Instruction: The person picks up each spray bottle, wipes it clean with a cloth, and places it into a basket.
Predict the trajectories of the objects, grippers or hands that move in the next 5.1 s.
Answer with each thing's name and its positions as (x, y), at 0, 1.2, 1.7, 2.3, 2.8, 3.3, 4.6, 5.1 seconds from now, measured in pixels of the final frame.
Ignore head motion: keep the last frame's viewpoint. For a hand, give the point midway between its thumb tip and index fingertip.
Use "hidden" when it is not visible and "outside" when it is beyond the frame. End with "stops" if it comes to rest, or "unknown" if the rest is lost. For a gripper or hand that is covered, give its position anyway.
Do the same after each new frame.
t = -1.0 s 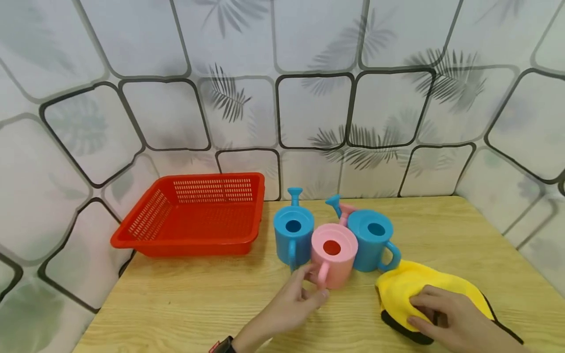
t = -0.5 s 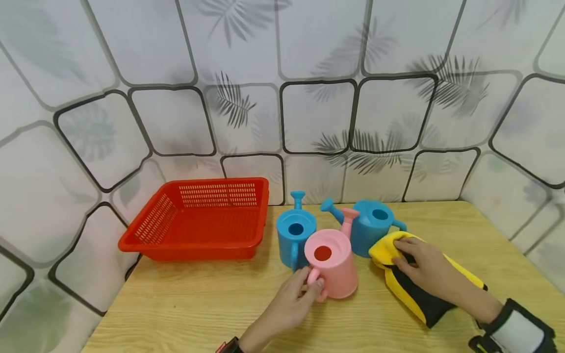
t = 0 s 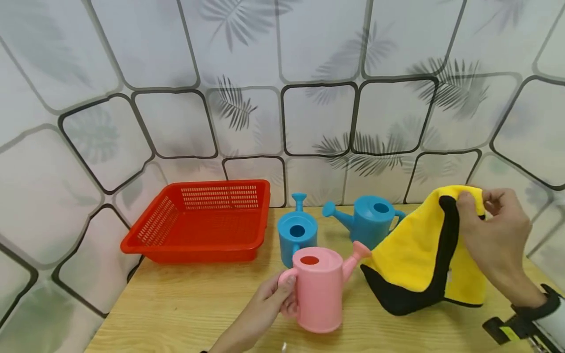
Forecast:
pink watering can: (319, 289) (319, 291) (318, 288) (320, 278) (318, 273) (314, 271) (309, 290) (308, 289)
yellow cloth with black trim: hidden (366, 317) (366, 319) (378, 284) (380, 289) (376, 285) (354, 320) (355, 320)
left hand: (297, 282) (300, 268) (299, 267) (296, 266) (288, 260) (283, 259) (284, 269) (282, 270)

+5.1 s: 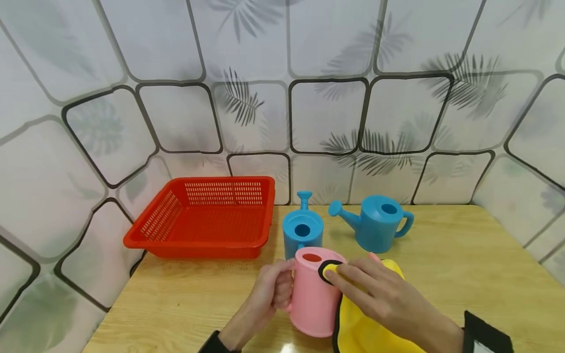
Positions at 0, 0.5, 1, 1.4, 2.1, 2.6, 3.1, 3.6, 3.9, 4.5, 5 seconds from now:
pink watering can: (314, 292) (315, 290) (313, 286) (314, 280) (311, 279) (310, 280) (314, 291) (314, 291) (315, 282) (312, 272) (314, 265)
yellow cloth with black trim: (364, 328) (361, 321) (365, 316) (382, 285) (383, 287) (383, 287) (382, 284) (362, 322) (364, 321) (357, 317) (374, 284)
left hand: (287, 271) (286, 269) (284, 266) (280, 264) (276, 264) (276, 265) (281, 272) (281, 271) (283, 263) (280, 256) (279, 251)
right hand: (337, 283) (336, 287) (330, 298) (321, 322) (323, 338) (322, 339) (331, 321) (340, 287) (341, 274) (335, 273) (330, 302)

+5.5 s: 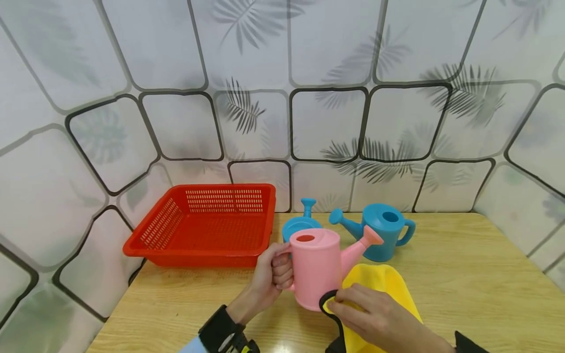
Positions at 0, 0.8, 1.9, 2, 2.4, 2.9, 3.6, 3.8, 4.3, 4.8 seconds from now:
pink watering can: (316, 269) (315, 279) (314, 282) (313, 279) (309, 273) (306, 271) (310, 283) stops
yellow cloth with black trim: (378, 289) (363, 324) (362, 324) (360, 324) (375, 290) (373, 288) (358, 323) (360, 323) stops
left hand: (281, 256) (282, 263) (280, 265) (279, 264) (273, 260) (268, 259) (274, 266) stops
right hand: (333, 316) (339, 283) (342, 277) (340, 281) (336, 305) (337, 315) (343, 286) (348, 280) (361, 271) (355, 273)

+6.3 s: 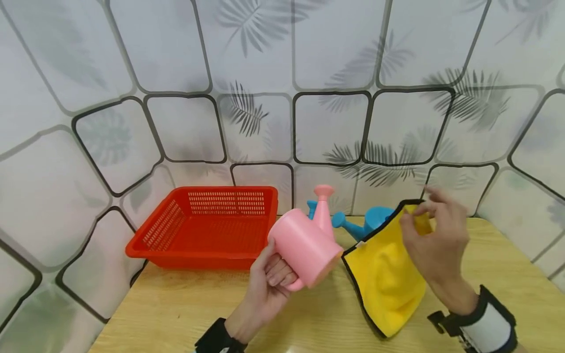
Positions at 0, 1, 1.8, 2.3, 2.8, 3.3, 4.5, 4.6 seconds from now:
pink watering can: (305, 247) (302, 246) (306, 268) (306, 256) (309, 257) (309, 259) (308, 264) (308, 264)
yellow cloth with black trim: (387, 273) (391, 294) (389, 292) (394, 292) (392, 293) stops
left hand: (269, 253) (269, 255) (268, 279) (272, 265) (274, 266) (273, 268) stops
right hand: (406, 217) (340, 255) (328, 312) (322, 295) (316, 308) (320, 305) (349, 276) (349, 275)

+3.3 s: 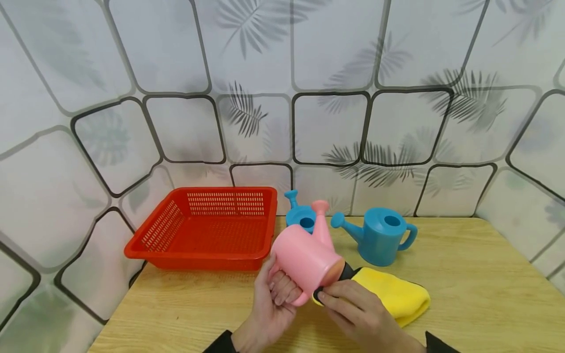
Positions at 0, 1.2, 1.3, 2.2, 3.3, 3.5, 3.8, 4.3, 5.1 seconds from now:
right hand: (320, 305) (348, 276) (349, 275) (347, 281) (321, 310) (317, 314) (316, 316) (317, 316) (328, 303)

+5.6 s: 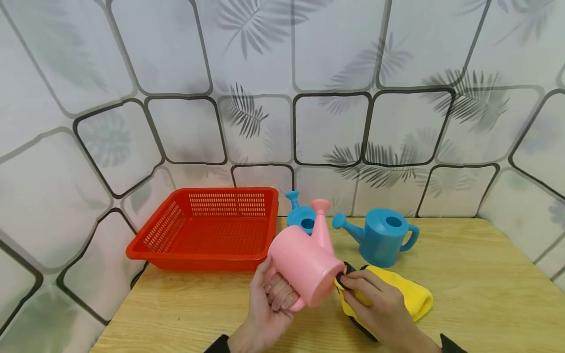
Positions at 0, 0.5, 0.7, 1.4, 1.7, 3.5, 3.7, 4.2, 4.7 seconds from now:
pink watering can: (306, 264) (306, 265) (306, 264) (305, 264) (306, 264) (327, 295) (330, 294) (328, 295) (322, 284)
yellow cloth with black trim: (395, 294) (396, 297) (396, 297) (394, 293) (391, 294) (412, 264) (415, 322) (378, 260) (384, 270)
left hand: (269, 273) (269, 273) (269, 273) (268, 273) (268, 273) (301, 294) (300, 298) (303, 298) (292, 293)
right hand: (341, 289) (348, 285) (347, 285) (334, 304) (324, 312) (327, 254) (324, 261) (320, 291) (327, 318)

